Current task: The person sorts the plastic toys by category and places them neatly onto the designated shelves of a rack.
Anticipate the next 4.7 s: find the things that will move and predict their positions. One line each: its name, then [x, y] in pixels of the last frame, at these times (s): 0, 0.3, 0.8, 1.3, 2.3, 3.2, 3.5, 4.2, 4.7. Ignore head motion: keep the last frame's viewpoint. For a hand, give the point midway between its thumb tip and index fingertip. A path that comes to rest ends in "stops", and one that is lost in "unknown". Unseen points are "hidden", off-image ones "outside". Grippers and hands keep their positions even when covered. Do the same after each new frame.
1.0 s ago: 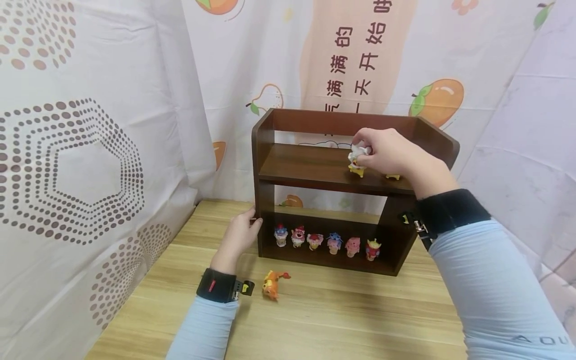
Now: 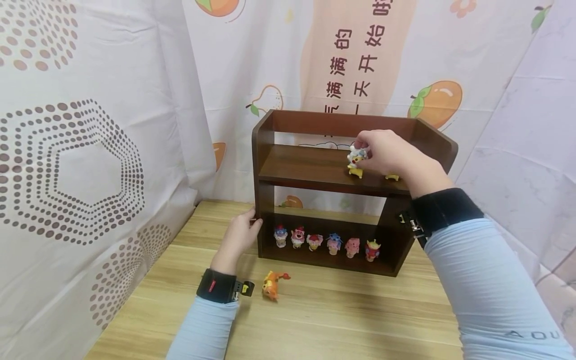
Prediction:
yellow figurine with white and blue hood: [356, 161] [350, 160] [345, 160] stops
right hand: [361, 156] [356, 156] [350, 156] [351, 156] [352, 145] [342, 205] [338, 219] [327, 240] [314, 254]

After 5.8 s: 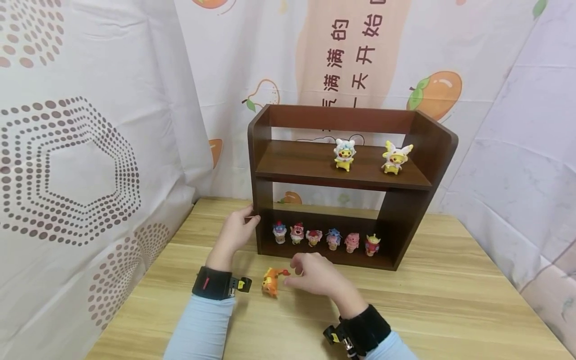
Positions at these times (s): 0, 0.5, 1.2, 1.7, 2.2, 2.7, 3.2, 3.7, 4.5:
orange-hooded yellow figurine: [271, 282] [271, 282] [270, 280] [270, 279] [272, 276] [275, 273] [279, 270] [286, 262] [298, 254]
right hand: [292, 277] [281, 290] [277, 293] [273, 292] [277, 290] [284, 287] [284, 277] [290, 269] [304, 258]

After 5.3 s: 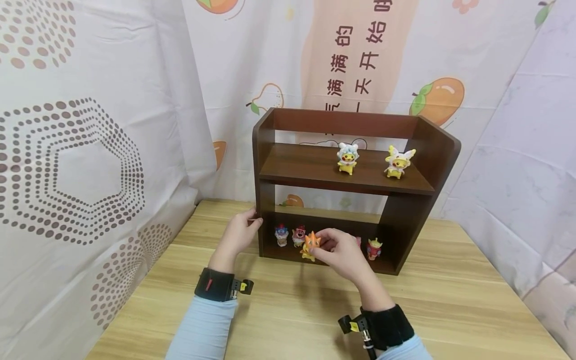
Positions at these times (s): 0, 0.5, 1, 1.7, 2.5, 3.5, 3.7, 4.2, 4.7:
orange-hooded yellow figurine: [311, 246] [321, 236] [331, 227] [326, 205] [318, 174] [306, 159] [305, 158] [302, 158] [299, 157]
right hand: [317, 247] [331, 236] [341, 229] [336, 207] [328, 176] [312, 156] [311, 154] [307, 155] [305, 152]

